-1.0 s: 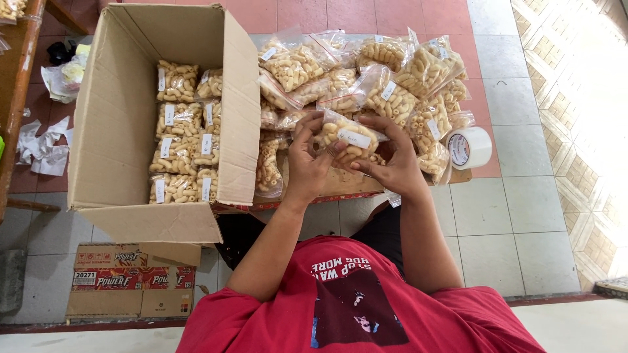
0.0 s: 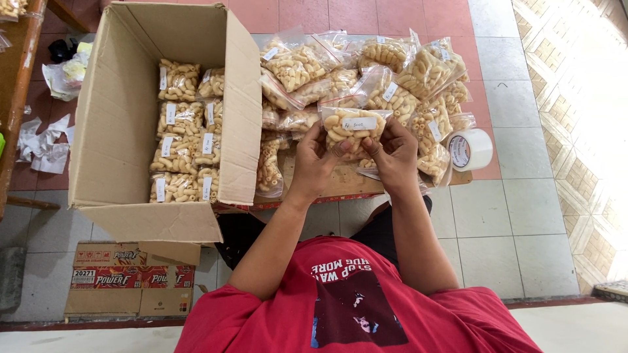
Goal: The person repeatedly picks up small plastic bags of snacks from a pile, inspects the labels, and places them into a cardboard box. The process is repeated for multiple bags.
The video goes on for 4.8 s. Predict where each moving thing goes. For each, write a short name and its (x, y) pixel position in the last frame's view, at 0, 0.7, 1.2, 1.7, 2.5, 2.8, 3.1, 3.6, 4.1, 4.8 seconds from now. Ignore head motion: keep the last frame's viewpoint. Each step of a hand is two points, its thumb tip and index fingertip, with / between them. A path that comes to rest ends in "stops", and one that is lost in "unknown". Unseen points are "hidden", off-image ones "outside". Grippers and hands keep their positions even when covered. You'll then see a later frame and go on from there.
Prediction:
right hand: (362, 138)/(368, 118) (364, 145)/(369, 123) (367, 133)/(370, 125) (365, 138)/(368, 125) (360, 145)/(365, 130) (366, 136)/(367, 128) (358, 148)/(362, 129) (368, 138)/(365, 127) (374, 132)/(367, 129) (375, 131)/(368, 131)

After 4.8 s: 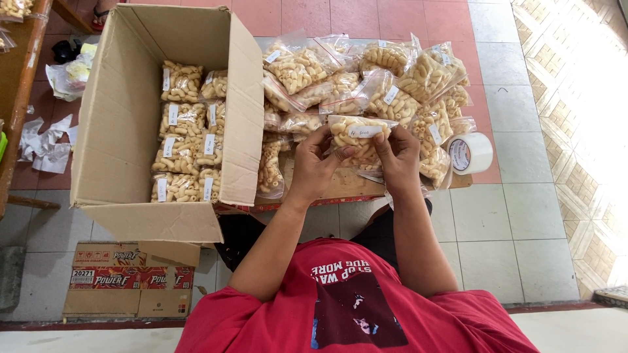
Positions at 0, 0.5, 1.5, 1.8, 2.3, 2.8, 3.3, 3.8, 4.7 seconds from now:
left hand: (358, 147)/(348, 126) (352, 148)/(342, 126) (356, 153)/(341, 119) (355, 155)/(340, 125) (353, 150)/(339, 131) (352, 147)/(341, 124) (353, 151)/(337, 123) (356, 157)/(342, 129) (352, 151)/(333, 120)
right hand: (376, 133)/(369, 134) (361, 144)/(364, 129) (365, 143)/(371, 126) (369, 139)/(367, 130) (367, 138)/(364, 124) (358, 148)/(365, 132) (361, 145)/(364, 132) (368, 140)/(370, 113) (362, 140)/(368, 124)

